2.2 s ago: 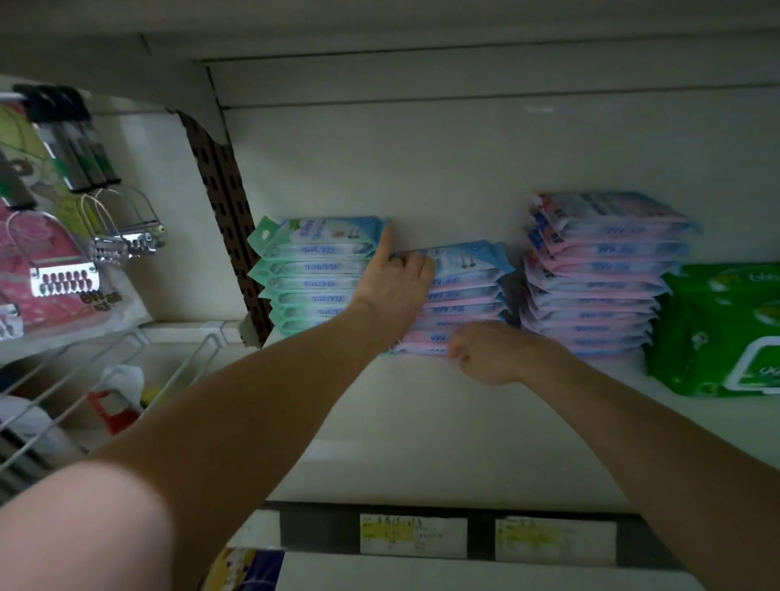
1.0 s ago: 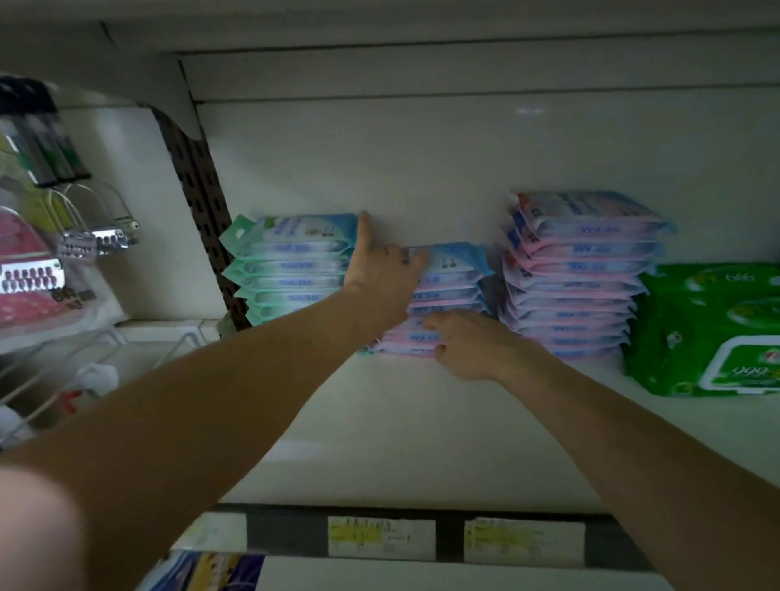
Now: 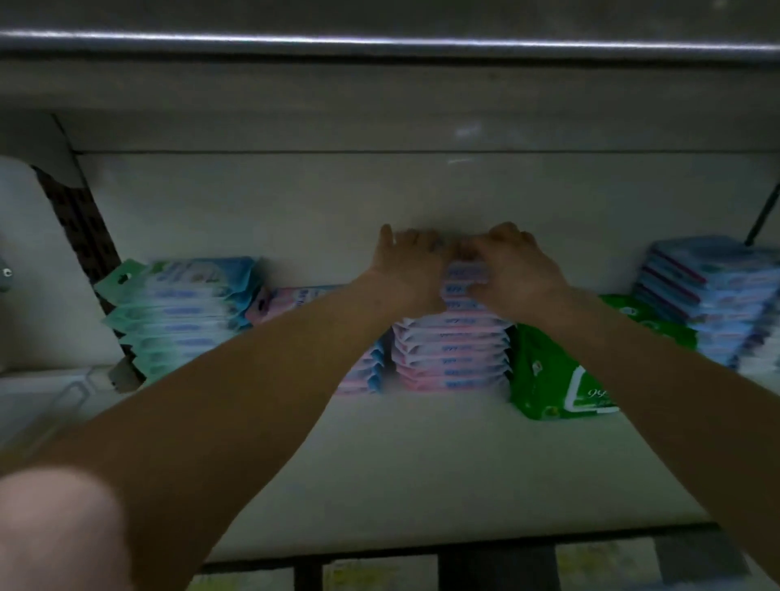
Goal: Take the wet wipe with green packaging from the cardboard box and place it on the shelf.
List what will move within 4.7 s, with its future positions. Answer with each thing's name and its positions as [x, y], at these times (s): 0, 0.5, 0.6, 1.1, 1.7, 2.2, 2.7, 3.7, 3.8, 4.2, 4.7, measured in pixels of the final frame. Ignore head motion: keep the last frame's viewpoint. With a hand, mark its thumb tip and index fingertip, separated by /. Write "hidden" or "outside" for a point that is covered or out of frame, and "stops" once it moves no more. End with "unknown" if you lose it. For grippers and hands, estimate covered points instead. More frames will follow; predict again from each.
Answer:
tall stack of pink wet wipe packs: [451, 314] [457, 317] [456, 317] [456, 316] [457, 316] [440, 316] [431, 317] [424, 317] [418, 309] stops
large green wet wipe pack: [579, 375] [579, 375] [579, 375] [579, 375] [579, 375] [579, 375] [579, 375] [579, 375] [579, 375] [596, 373] [590, 370]
left hand: [445, 300]/[459, 234] [440, 292]/[453, 238] [441, 291]/[453, 239] [439, 283]/[452, 237] [432, 279]/[447, 245] [418, 278]/[435, 239] [426, 302]/[423, 248] [477, 286]/[474, 255] [529, 305]/[523, 265] [599, 381]/[566, 313] [585, 374]/[558, 308]
right hand: [469, 284]/[469, 253] [498, 268]/[489, 261] [494, 305]/[490, 324] [469, 361]/[477, 359] [478, 372]/[473, 361] [451, 370]/[448, 357] [462, 333]/[484, 309] [523, 276]/[497, 253] [562, 298]/[535, 264] [624, 385]/[595, 303] [628, 380]/[603, 330]

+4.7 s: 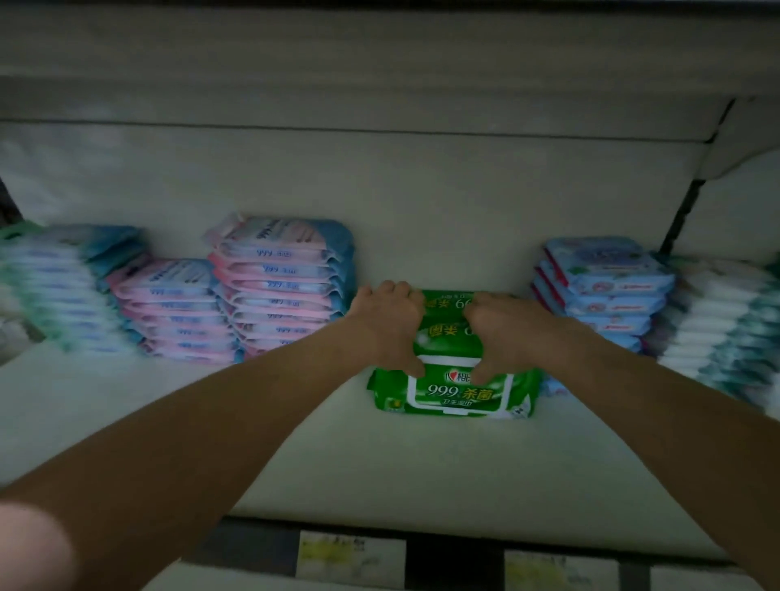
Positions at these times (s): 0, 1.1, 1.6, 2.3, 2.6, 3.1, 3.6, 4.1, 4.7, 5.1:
large green wet wipe pack: [453, 369] [432, 365] [430, 363] [419, 350] stops
left hand: [426, 371]/[421, 300] [397, 390]/[413, 290] [409, 392]/[421, 292] [606, 298]/[596, 261] [589, 279]/[585, 255] [616, 396]/[612, 410] [621, 381]/[597, 390] [722, 356]/[673, 359] [737, 318]/[739, 256] [689, 324]/[676, 262]
right hand: [470, 382]/[468, 328] [447, 400]/[428, 299] [435, 394]/[425, 301] [628, 326]/[615, 251] [645, 332]/[620, 289] [617, 309]/[598, 247] [595, 317]/[583, 240] [669, 302]/[663, 282] outside/[766, 270] [731, 302]/[707, 260]

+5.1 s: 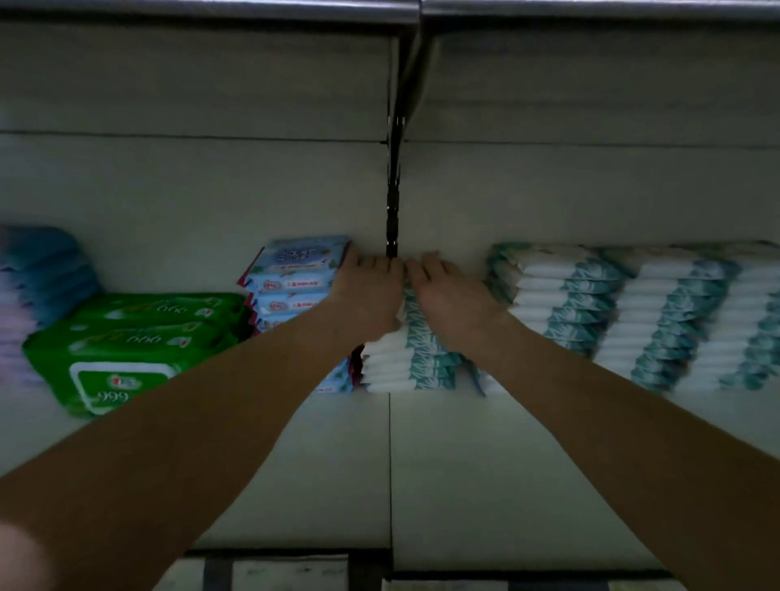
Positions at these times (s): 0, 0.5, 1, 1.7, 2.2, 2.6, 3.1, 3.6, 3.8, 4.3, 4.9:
stack of white and teal wipe packs: [551, 311] [551, 311] [551, 311] [550, 324] [533, 322] [526, 319] [519, 320] [512, 320] [511, 319] [513, 316] [517, 328]
left hand: [402, 318]/[399, 259] [413, 325]/[430, 246] [426, 320]/[445, 246] [579, 307]/[592, 224] [545, 312]/[569, 238] [535, 309]/[558, 234] [531, 308]/[557, 234] [513, 306]/[537, 235] [510, 301]/[536, 235] [491, 304]/[511, 237] [582, 280]/[592, 249]
right hand: [432, 295]/[419, 255] [404, 366]/[396, 351] [406, 401]/[408, 399] [525, 386]/[516, 382] [531, 387]/[552, 387] [504, 388]/[524, 396] [510, 359]/[514, 356] [538, 372]/[565, 386] [518, 338]/[541, 357] [476, 331]/[463, 332] [571, 358]/[563, 354]

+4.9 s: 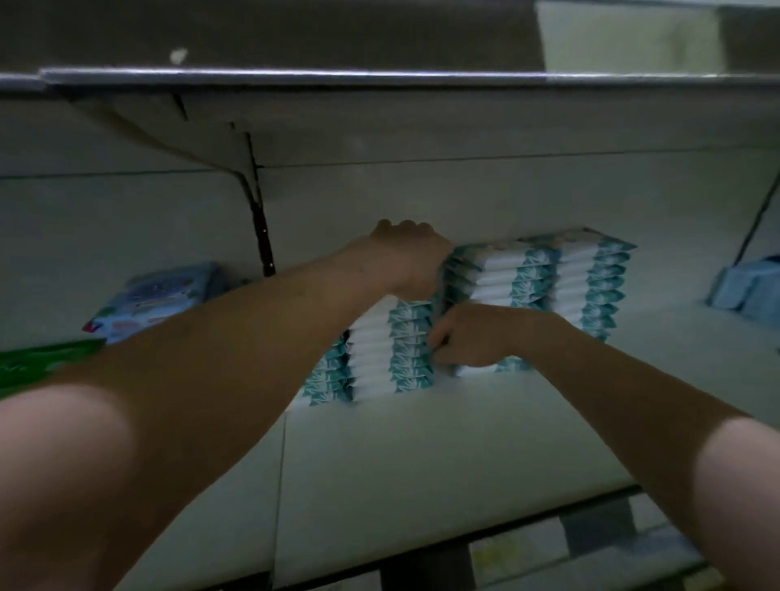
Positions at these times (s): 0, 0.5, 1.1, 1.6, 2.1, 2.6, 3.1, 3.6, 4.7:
stack of white and teal wipe packs: [394, 329] [383, 314] stops
stack of white and teal wipe packs: [500, 299] [502, 308] [494, 312] [499, 308] [491, 299] [491, 299] [492, 306] [472, 313] [457, 319]
stack of white and teal wipe packs: [587, 286] [587, 286] [587, 286] [587, 286] [584, 289] [585, 294] [581, 294] [561, 294] [553, 299]
left hand: [435, 279]/[443, 250] [535, 292]/[522, 229] [536, 293]/[505, 260] [550, 274]/[544, 214] [598, 277]/[595, 225] [596, 280]/[585, 224] [578, 292]/[570, 228] [552, 293]/[546, 231] [491, 307]/[477, 233]
right hand: [437, 349]/[435, 346] [537, 367]/[531, 364] [518, 362]/[539, 363] [546, 341]/[534, 336] [572, 324]/[571, 335] [612, 342]/[613, 348] [584, 285]/[566, 312] [554, 289]/[546, 315] [521, 320]/[509, 253]

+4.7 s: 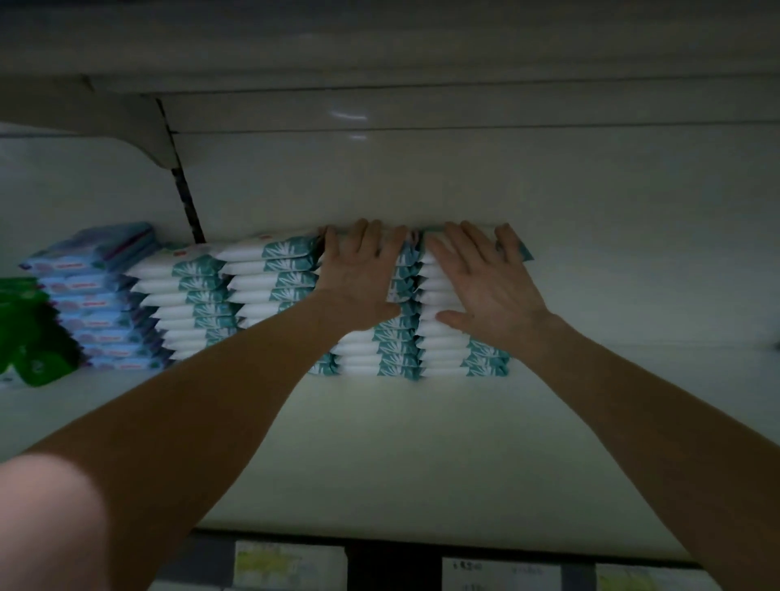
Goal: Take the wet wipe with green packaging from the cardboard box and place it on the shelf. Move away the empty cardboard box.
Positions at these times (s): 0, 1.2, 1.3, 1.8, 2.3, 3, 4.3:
left hand: [406, 303]/[398, 217] [366, 302]/[363, 216] [379, 311]/[374, 223] [370, 309]/[372, 220] [296, 324]/[281, 231] [43, 403]/[9, 308] unknown
right hand: [446, 325]/[440, 245] [415, 332]/[397, 250] [429, 340]/[415, 248] [424, 316]/[414, 231] [350, 349]/[323, 264] [32, 422]/[8, 342] unknown

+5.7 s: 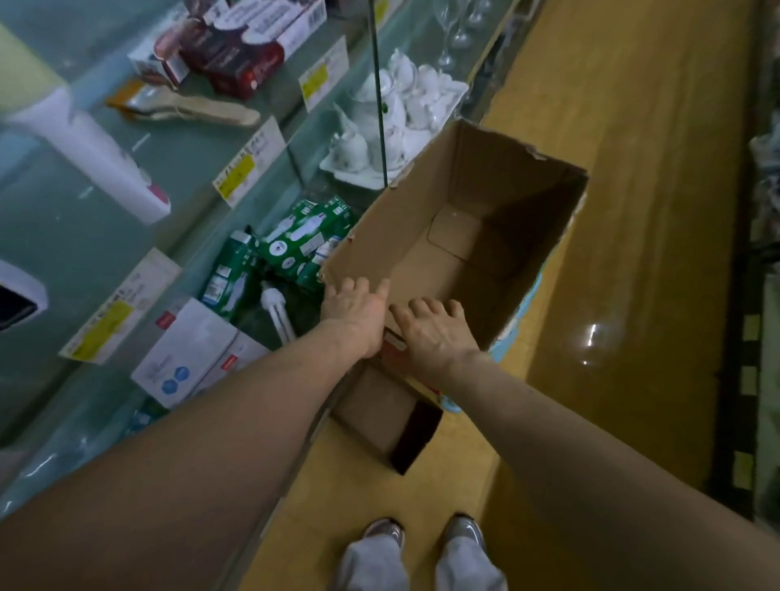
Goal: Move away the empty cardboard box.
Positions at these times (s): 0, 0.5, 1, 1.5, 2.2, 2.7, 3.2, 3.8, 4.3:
empty red cardboard box: [453, 250] [443, 257] [539, 297] outside hidden hidden hidden hidden hidden
left hand: [379, 333]/[385, 271] [378, 328]/[371, 321] [490, 318]/[475, 293] outside/[771, 527] outside unknown
right hand: [385, 342]/[392, 308] [397, 341]/[400, 340] [507, 329]/[513, 331] outside unknown

